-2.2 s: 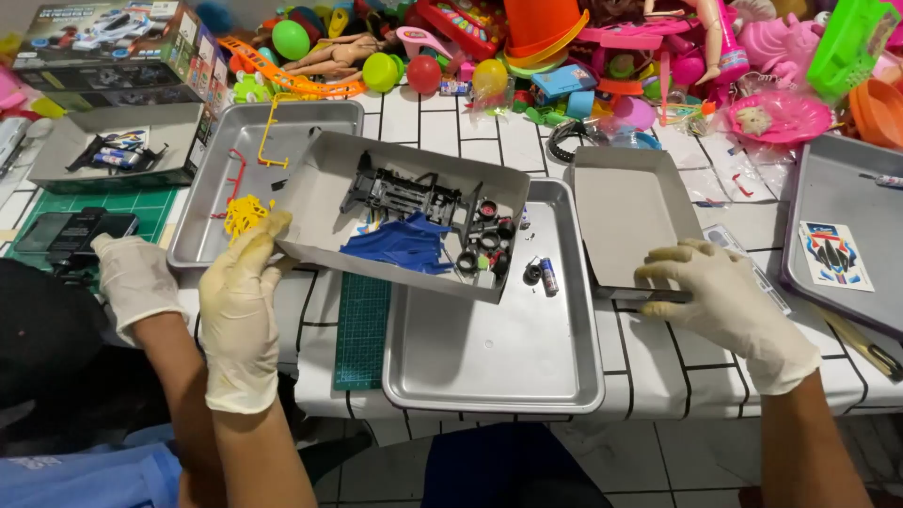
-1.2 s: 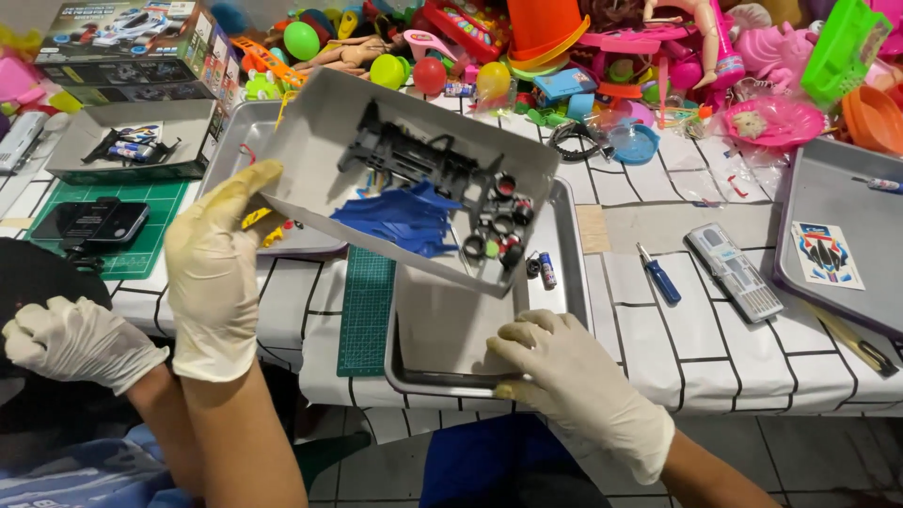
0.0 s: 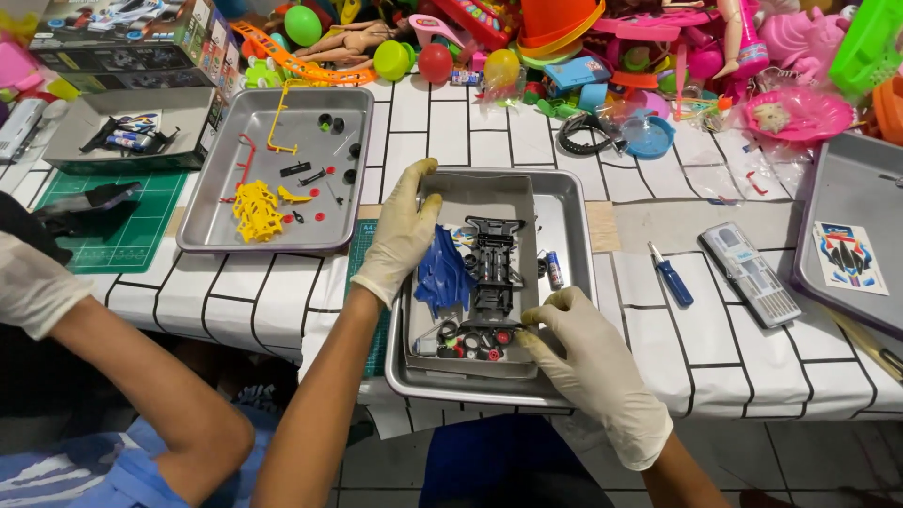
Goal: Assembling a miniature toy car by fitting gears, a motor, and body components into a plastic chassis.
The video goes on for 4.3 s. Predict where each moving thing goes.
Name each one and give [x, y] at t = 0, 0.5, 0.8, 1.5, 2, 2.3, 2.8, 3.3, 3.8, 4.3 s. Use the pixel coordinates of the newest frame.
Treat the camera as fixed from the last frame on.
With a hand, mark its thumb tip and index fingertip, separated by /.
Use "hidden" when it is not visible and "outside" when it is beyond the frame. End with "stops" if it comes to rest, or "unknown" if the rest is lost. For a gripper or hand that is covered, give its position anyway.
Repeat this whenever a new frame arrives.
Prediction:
grey cardboard parts box: [473, 268] [532, 255] [546, 229] [539, 218] [543, 233] [544, 233] [545, 232] [547, 241] [552, 238] [556, 245]
grey cardboard box lid: [470, 367] [562, 338] [578, 314] stops
silver metal tray: [491, 289] [545, 269] [564, 267] stops
black plastic car chassis: [492, 274] [540, 244] [555, 231] [555, 231] [552, 242] [554, 245] [559, 244] [557, 254] [573, 258] [594, 209]
blue car body shell: [440, 274] [497, 260] [513, 237] [513, 237] [513, 246] [513, 248] [518, 242] [520, 248] [530, 235] [530, 235]
left hand: [436, 196]/[436, 162] [458, 221]/[454, 162] [479, 190]/[475, 108] [492, 181]/[465, 114] [475, 188]/[479, 136] [479, 178]/[480, 141] [482, 173]/[482, 143] [482, 177]/[485, 159] [515, 170]/[512, 158] [561, 221]/[548, 151]
right hand: [522, 338]/[526, 325] [586, 276]/[581, 268] [598, 254]/[591, 232] [594, 176]/[574, 164] [586, 183]/[574, 170] [590, 181]/[576, 171] [587, 188]/[575, 173] [570, 197]/[568, 186] [568, 234]/[565, 195] [602, 170]/[631, 162]

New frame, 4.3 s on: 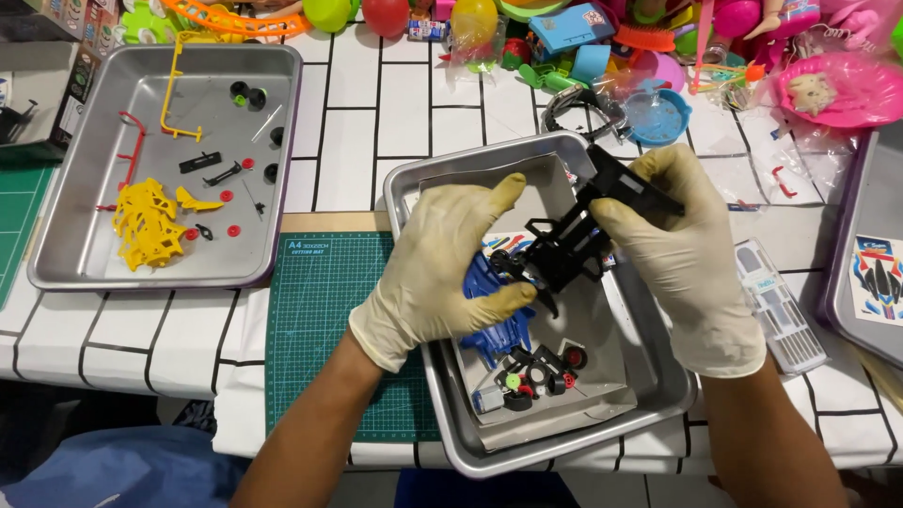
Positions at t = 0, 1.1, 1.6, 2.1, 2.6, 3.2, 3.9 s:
black plastic car chassis: [581, 233] [430, 187] [440, 189] [517, 163] [487, 193] [466, 205] [436, 177]
blue car body shell: [494, 313] [502, 280] [540, 230] [547, 259] [541, 265] [547, 260] [532, 242]
left hand: [534, 288]/[518, 181] [467, 191]/[477, 165] [468, 192]/[478, 165] [573, 190]/[553, 150] [513, 198]/[510, 138] [459, 172]/[517, 137] [451, 166]/[439, 110]
right hand: [595, 201]/[637, 192] [516, 311]/[526, 289] [553, 245]/[552, 228] [546, 244]/[564, 225] [526, 329]/[530, 239] [527, 291]/[537, 238] [557, 216]/[559, 187]

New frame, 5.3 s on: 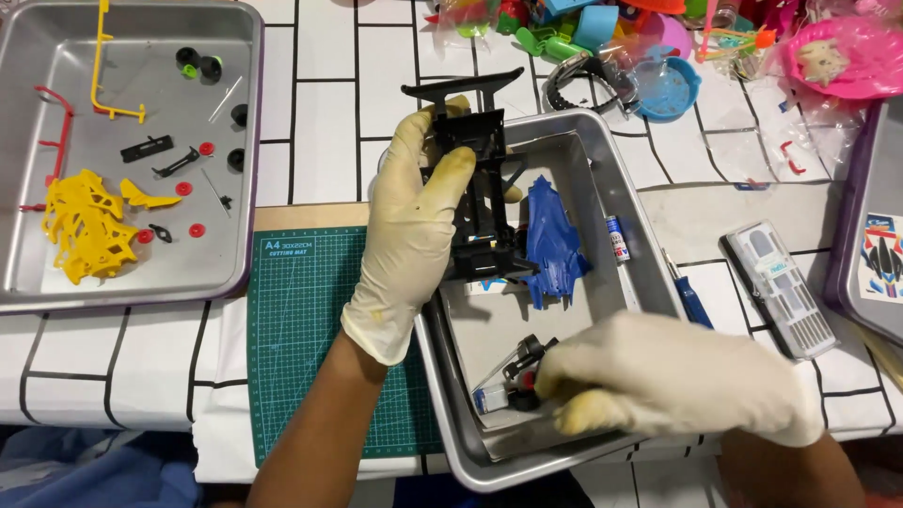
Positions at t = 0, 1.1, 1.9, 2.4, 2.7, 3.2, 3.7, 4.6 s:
black plastic car chassis: [477, 183] [486, 188] [486, 188] [481, 185] [461, 172] [450, 166] [451, 160] [454, 156]
left hand: [470, 146]/[475, 117] [476, 156]/[457, 107] [477, 161]/[461, 111] [474, 158]/[462, 108] [452, 151]/[437, 94] [438, 148]/[405, 93] [439, 144]/[416, 94] [447, 144]/[423, 97]
right hand: [556, 428]/[556, 407] [572, 355]/[575, 351] [538, 375]/[557, 348] [550, 325]/[566, 332] [553, 340]/[583, 328] [566, 311]/[564, 320] [556, 344]/[548, 341] [548, 345]/[552, 349]

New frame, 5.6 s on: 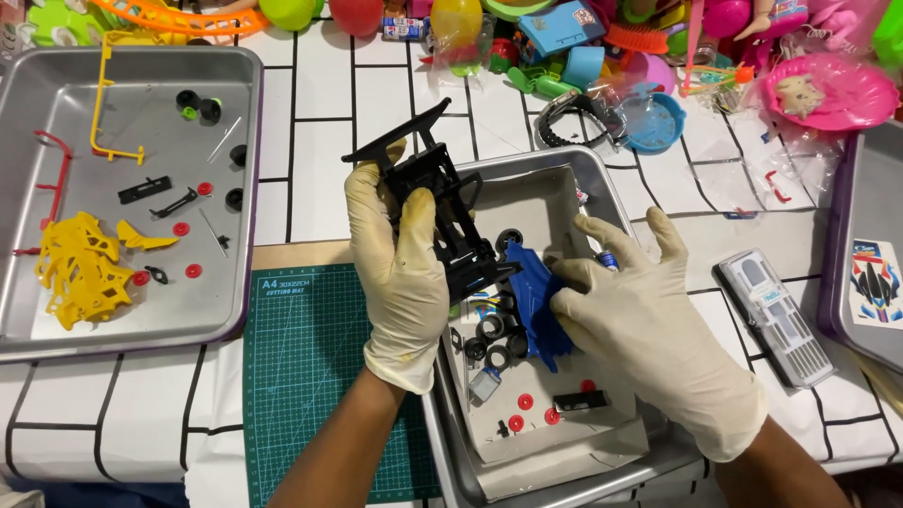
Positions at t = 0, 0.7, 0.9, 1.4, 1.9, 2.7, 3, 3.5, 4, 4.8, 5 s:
black plastic car chassis: [435, 207] [476, 233] [510, 270] [533, 291] [531, 296] [554, 284] [565, 274] [565, 286] [568, 288] [559, 284] [559, 287]
blue car body shell: [538, 303] [560, 338] stops
left hand: [417, 198]/[378, 155] [474, 199]/[462, 154] [529, 232]/[506, 178] [566, 258]/[554, 233] [553, 245]/[553, 247] [521, 254]/[564, 219] [530, 251]/[569, 216] [546, 255]/[572, 214] [553, 254]/[582, 217] [555, 259]/[581, 215] [553, 267]/[576, 217]
right hand: [568, 312]/[580, 327] [621, 273]/[622, 261] [582, 253]/[580, 244] [558, 230]/[568, 220] [561, 251]/[567, 240] [609, 212]/[619, 219] [598, 217]/[608, 223] [589, 221]/[593, 221] [582, 225]/[583, 227] [578, 221]/[577, 220] [581, 222]/[576, 223]

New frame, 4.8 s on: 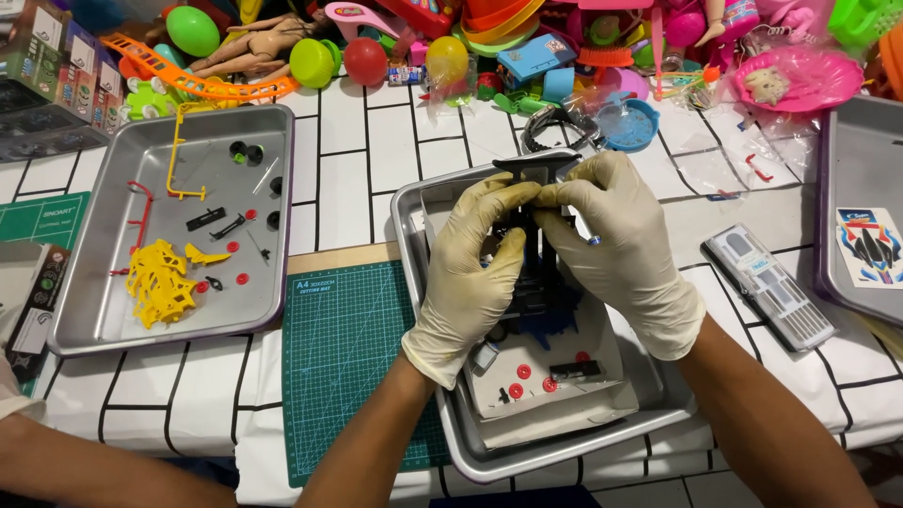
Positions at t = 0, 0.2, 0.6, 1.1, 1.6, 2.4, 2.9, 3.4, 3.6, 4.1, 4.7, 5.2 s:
black plastic car chassis: [525, 243] [528, 247] [527, 249] [524, 248] [520, 240] [438, 185] [416, 182] [390, 178] [396, 180] [412, 179] [431, 187] [432, 187]
blue car body shell: [547, 310] [547, 310] [547, 310] [547, 310] [547, 310] [527, 297] [531, 300] [486, 217] stops
left hand: [521, 223]/[533, 182] [522, 233]/[531, 186] [516, 226]/[523, 184] [513, 224]/[518, 185] [508, 220]/[508, 180] [425, 189]/[405, 143] [413, 186]/[379, 145] [388, 185]/[343, 146] [400, 188]/[353, 148] [423, 194]/[380, 146] [437, 193]/[404, 155] [438, 194]/[403, 156]
right hand: [546, 198]/[542, 195] [549, 199]/[540, 197] [543, 211]/[536, 207] [540, 215]/[529, 193] [540, 212]/[546, 180] [518, 334]/[524, 267] [521, 294]/[533, 273] [539, 251]/[507, 178] [561, 193]/[549, 177] [531, 235]/[546, 227] [508, 329]/[473, 324] [500, 331]/[490, 319]

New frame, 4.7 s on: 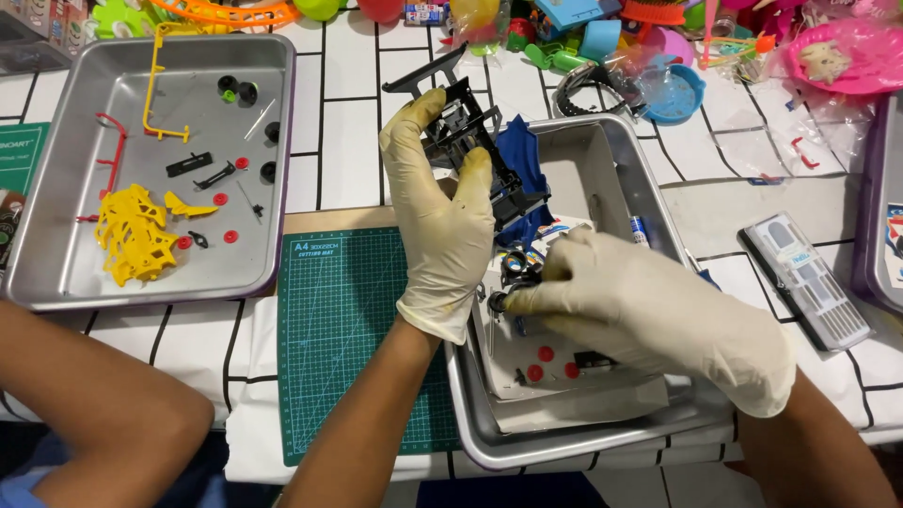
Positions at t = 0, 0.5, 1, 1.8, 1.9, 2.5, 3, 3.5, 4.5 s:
black plastic car chassis: [468, 144] [469, 145] [468, 143] [487, 149] [486, 149] [542, 181] [549, 183] [550, 182] [559, 190]
left hand: [474, 153]/[441, 102] [476, 154]/[439, 104] [476, 154]/[440, 104] [485, 168]/[475, 96] [491, 173]/[498, 110] [570, 208]/[578, 170] [577, 203]/[577, 182] [573, 193]/[573, 188] [591, 203]/[588, 182]
right hand: [539, 314]/[500, 306] [525, 313]/[515, 300] [512, 292]/[529, 281] [608, 202]/[603, 186] [617, 197]/[625, 168] [611, 178]/[596, 171] [581, 191]/[578, 183] [585, 193]/[580, 176] [595, 184]/[598, 177]

